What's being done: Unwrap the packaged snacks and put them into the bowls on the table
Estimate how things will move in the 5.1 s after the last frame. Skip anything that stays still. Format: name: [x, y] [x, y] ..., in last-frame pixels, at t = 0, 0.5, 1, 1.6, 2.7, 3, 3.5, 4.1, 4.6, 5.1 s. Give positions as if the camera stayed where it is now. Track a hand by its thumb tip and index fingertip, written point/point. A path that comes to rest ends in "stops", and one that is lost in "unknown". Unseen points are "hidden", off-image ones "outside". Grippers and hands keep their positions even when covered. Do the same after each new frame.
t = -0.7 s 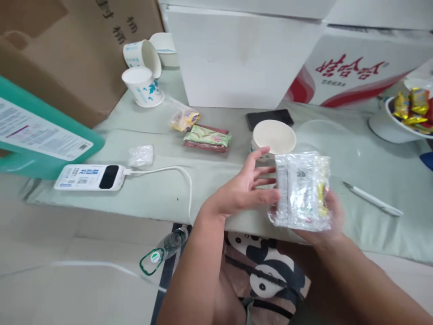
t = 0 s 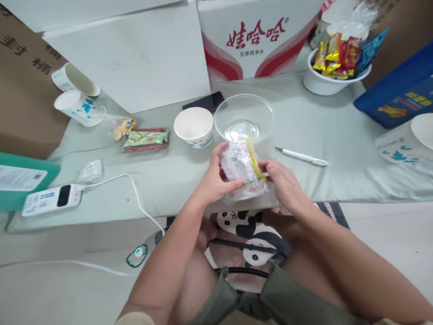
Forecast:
bundle of yellow and white snack packets: [244, 169] [238, 174] [230, 179] [224, 171] [211, 176] [215, 176] [231, 174] [234, 175] [234, 171] [232, 171]
clear plastic wrap: [244, 171] [238, 174] [230, 179] [224, 171] [211, 177] [210, 175] [226, 175] [234, 175] [236, 171] [238, 171]
white utility knife: [302, 157] [303, 151] [252, 168] [241, 173] [283, 163] [283, 163] [283, 163] [283, 163] hidden hidden
left hand: [247, 186]/[227, 145] [240, 186]/[222, 164] [242, 203]/[224, 171] [231, 189]/[221, 174] [199, 174]/[193, 163] [180, 167]/[179, 170] [199, 180]/[197, 166] [206, 174]/[208, 173] [205, 172]/[206, 173] [207, 169]/[206, 165]
right hand: [265, 163]/[256, 170] [299, 159]/[298, 159] [250, 179]/[247, 177] [246, 180]/[239, 171] [236, 190]/[223, 175] [249, 181]/[241, 182] [264, 178]/[256, 171] [264, 165]/[254, 164] [270, 163]/[259, 164] [270, 161]/[267, 158]

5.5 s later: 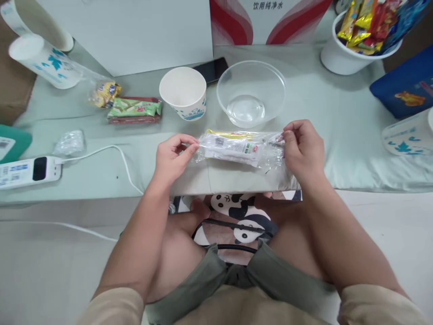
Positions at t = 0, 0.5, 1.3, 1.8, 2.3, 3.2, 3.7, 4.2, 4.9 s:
bundle of yellow and white snack packets: [233, 148] [246, 143] [238, 144] [235, 152] [250, 153] [247, 150] [238, 153] [225, 156] [219, 158]
clear plastic wrap: [239, 150] [245, 144] [238, 146] [236, 153] [250, 154] [245, 150] [235, 154] [223, 156] [220, 157]
left hand: [199, 145]/[196, 148] [210, 150]/[205, 137] [195, 140]/[192, 142] [192, 151]/[191, 143] [207, 153]/[208, 148] [204, 153]/[195, 134] [197, 146]/[196, 139] [174, 133]/[175, 140] [163, 128]/[168, 129]
right hand: [285, 135]/[281, 135] [285, 129]/[287, 118] [287, 129]/[280, 133] [284, 138]/[284, 135] [289, 152]/[296, 135] [282, 161]/[286, 135] [266, 145]/[271, 126] [269, 154]/[269, 156] [274, 167]/[275, 170]

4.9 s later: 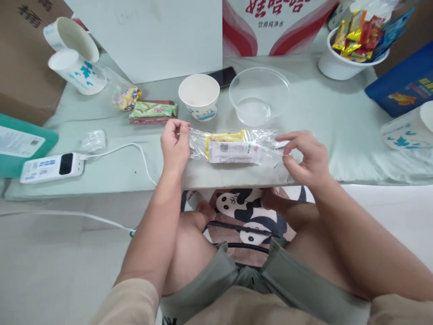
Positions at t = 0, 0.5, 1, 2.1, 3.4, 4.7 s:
bundle of yellow and white snack packets: [233, 148] [237, 156] [250, 153] [238, 149] [242, 139] [317, 70]
clear plastic wrap: [235, 147] [239, 156] [250, 153] [243, 158] [227, 171] [227, 167]
left hand: [186, 121]/[187, 124] [213, 144]/[212, 148] [238, 155]/[238, 148] [236, 160]/[237, 159] [202, 142]/[198, 146] [195, 137]/[197, 136]
right hand: [284, 156]/[285, 157] [272, 165]/[274, 168] [268, 156]/[277, 158] [257, 153]/[251, 149] [244, 154]/[240, 135] [311, 92]/[328, 57]

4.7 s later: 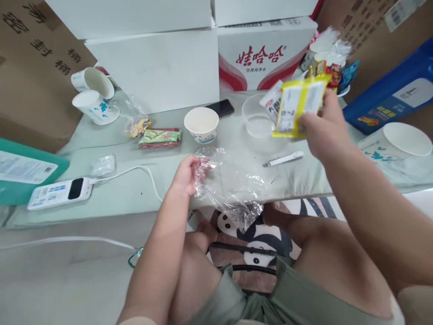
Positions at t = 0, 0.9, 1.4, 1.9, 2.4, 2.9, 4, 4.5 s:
bundle of yellow and white snack packets: [296, 107] [264, 116] stops
clear plastic wrap: [230, 185] [226, 199] [254, 175] [249, 172] [231, 170] [265, 185] [249, 179] [220, 199]
left hand: [201, 160]/[203, 158] [203, 167]/[195, 172] [217, 178]/[213, 159] [203, 160]/[198, 151] [187, 167]/[181, 159] [229, 206]/[242, 178] [210, 168]/[208, 171] [200, 169]/[193, 172]
right hand: [295, 122]/[303, 99] [256, 181]/[256, 179] [287, 156]/[290, 157] [309, 153]/[307, 147] [275, 191]/[271, 196] [324, 172]/[330, 169] [292, 162]/[291, 167] [246, 192]/[250, 186]

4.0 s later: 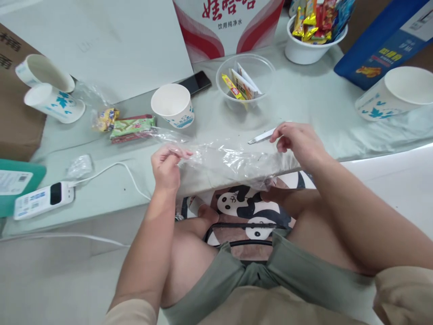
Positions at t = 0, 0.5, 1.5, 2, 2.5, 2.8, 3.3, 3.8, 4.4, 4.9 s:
clear plastic wrap: [227, 160] [198, 186] [199, 167] [227, 147] [223, 148] [227, 152] [232, 151] [234, 150] [232, 158] [229, 161]
left hand: [181, 155]/[179, 159] [168, 158]/[163, 161] [167, 140]/[155, 150] [173, 134]/[170, 150] [182, 133]/[183, 138] [184, 136]/[186, 142] [193, 140]/[186, 138] [189, 140]/[176, 143] [183, 132]/[186, 149] [193, 160]/[195, 138]
right hand: [273, 134]/[273, 141] [229, 174]/[233, 168] [222, 184]/[216, 186] [278, 126]/[283, 141] [261, 121]/[262, 129] [275, 117]/[275, 123] [271, 125]/[280, 117] [283, 120]/[287, 124] [268, 135]/[278, 141] [264, 150]/[260, 136]

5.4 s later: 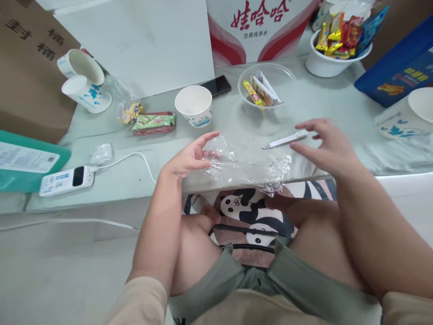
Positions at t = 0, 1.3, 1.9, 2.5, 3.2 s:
clear plastic wrap: [247, 165] [244, 171] [243, 155] [245, 161] [218, 154]
left hand: [215, 167]/[219, 135] [233, 148]/[231, 149] [233, 155]/[231, 149] [234, 158]/[230, 138] [209, 146]/[210, 138]
right hand: [285, 153]/[286, 136] [262, 154]/[263, 153] [249, 151]/[249, 146] [253, 157]/[254, 145] [221, 153]/[225, 147]

